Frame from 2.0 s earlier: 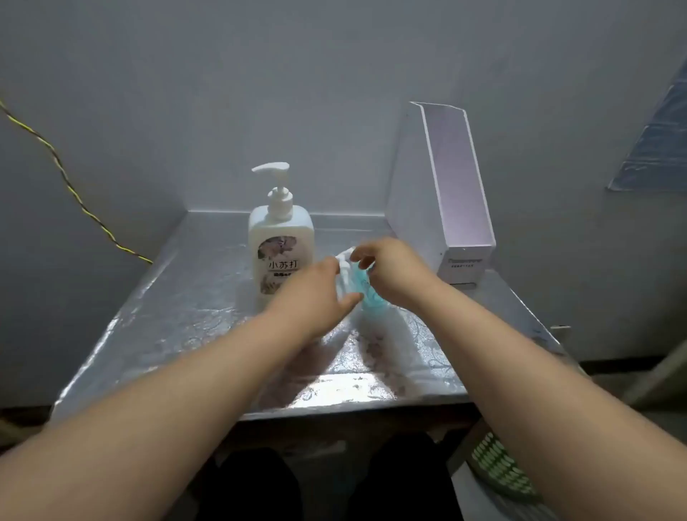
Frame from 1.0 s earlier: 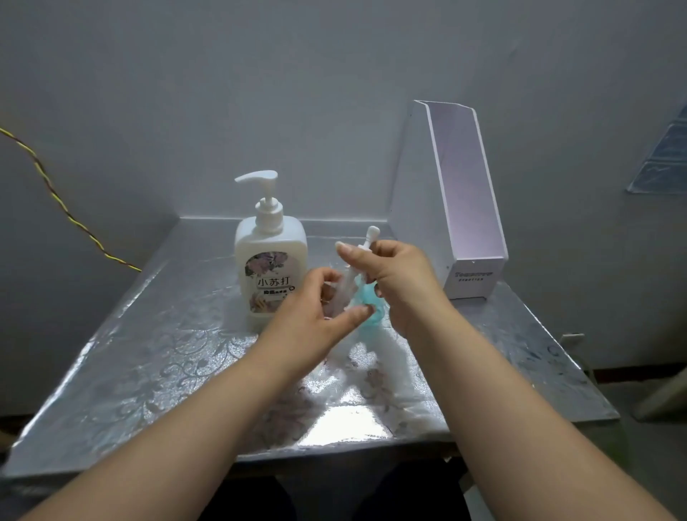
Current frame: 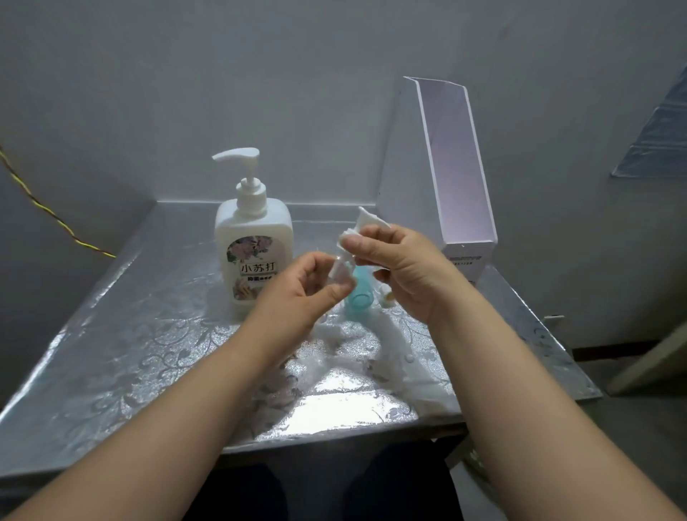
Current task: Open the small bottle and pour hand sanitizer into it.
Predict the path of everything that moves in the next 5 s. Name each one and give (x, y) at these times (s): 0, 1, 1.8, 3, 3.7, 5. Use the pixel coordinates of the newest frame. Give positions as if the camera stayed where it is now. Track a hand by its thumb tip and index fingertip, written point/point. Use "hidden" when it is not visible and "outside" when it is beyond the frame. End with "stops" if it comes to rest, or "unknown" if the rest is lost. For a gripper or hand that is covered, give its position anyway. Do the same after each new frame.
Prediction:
small clear plastic bottle: (336, 276) (331, 279) (302, 270) (231, 254) (186, 231) (201, 196)
small white pump cap with tube: (355, 235) (349, 239) (322, 227) (314, 262) (269, 294) (269, 294)
left hand: (357, 284)/(351, 271) (353, 285)/(350, 276) (326, 274)/(322, 265) (258, 260)/(244, 231) (210, 237)/(197, 220) (209, 223)/(178, 177)
right hand: (337, 246)/(351, 236) (341, 242)/(355, 212) (310, 236)/(325, 204) (301, 255)/(328, 245) (316, 255)/(324, 239) (221, 145)/(217, 147)

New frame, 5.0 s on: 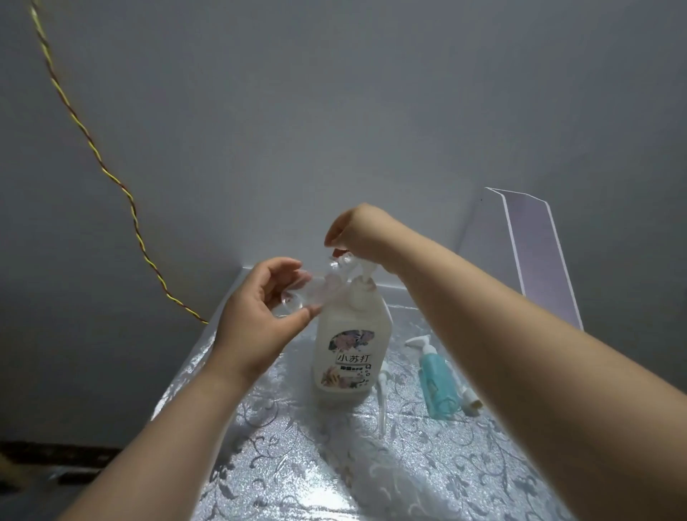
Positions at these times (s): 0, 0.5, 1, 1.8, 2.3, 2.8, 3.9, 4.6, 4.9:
left hand: (321, 311)/(304, 269) (314, 321)/(295, 283) (317, 323)/(300, 278) (313, 318)/(295, 282) (315, 318)/(296, 284) (312, 318)/(295, 285) (314, 318)/(297, 287) (314, 315)/(294, 280) (310, 311)/(293, 279)
right hand: (335, 239)/(327, 239) (338, 250)/(332, 251) (336, 247)/(332, 247) (340, 251)/(335, 251) (338, 240)/(336, 248) (340, 240)/(339, 248) (332, 244)/(335, 261) stops

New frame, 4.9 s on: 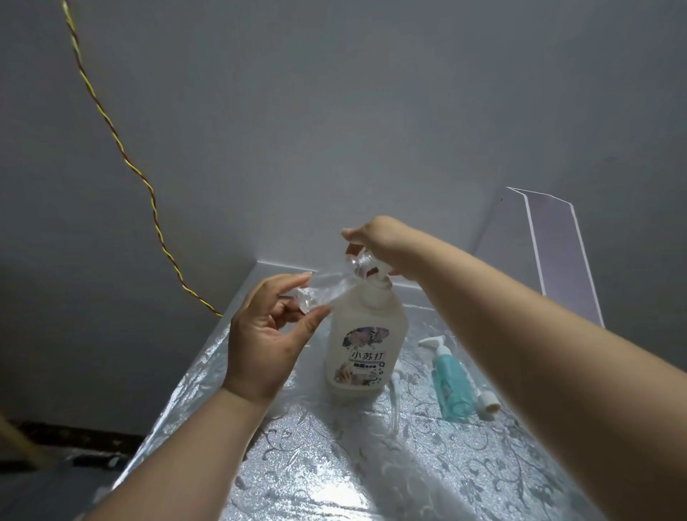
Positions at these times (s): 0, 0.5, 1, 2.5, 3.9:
right hand: (347, 230)/(353, 255) (349, 227)/(354, 248) (351, 246)/(353, 258) (351, 243)/(349, 257) (351, 234)/(346, 249)

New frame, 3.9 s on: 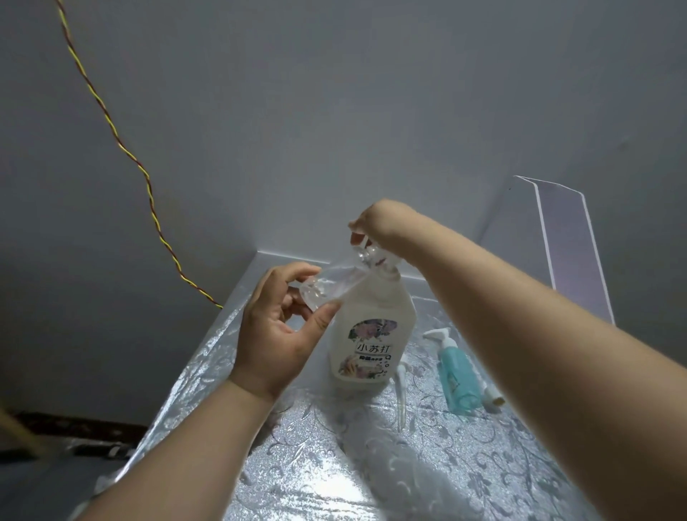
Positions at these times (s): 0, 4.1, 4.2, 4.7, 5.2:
right hand: (357, 223)/(351, 239) (366, 235)/(359, 239) (364, 238)/(356, 239) (362, 231)/(360, 238) (358, 214)/(360, 236)

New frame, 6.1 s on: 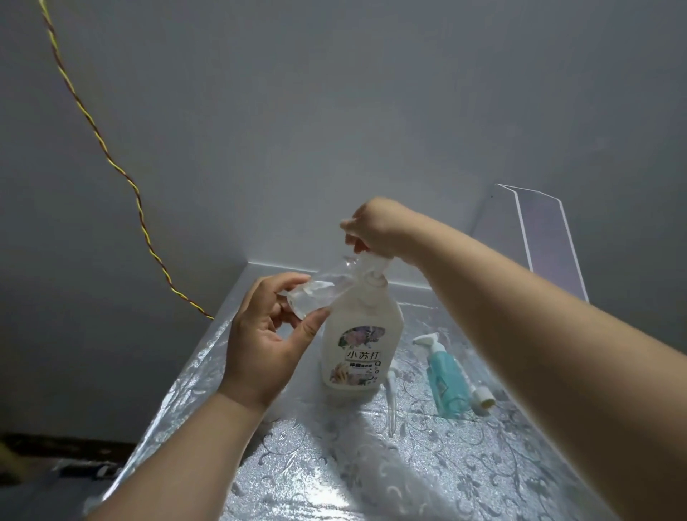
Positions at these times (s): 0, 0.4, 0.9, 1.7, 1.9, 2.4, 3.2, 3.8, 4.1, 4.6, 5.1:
right hand: (345, 222)/(347, 234) (352, 247)/(351, 253) (350, 232)/(352, 244) (350, 239)/(346, 245) (357, 256)/(352, 256) (349, 236)/(346, 243) unknown

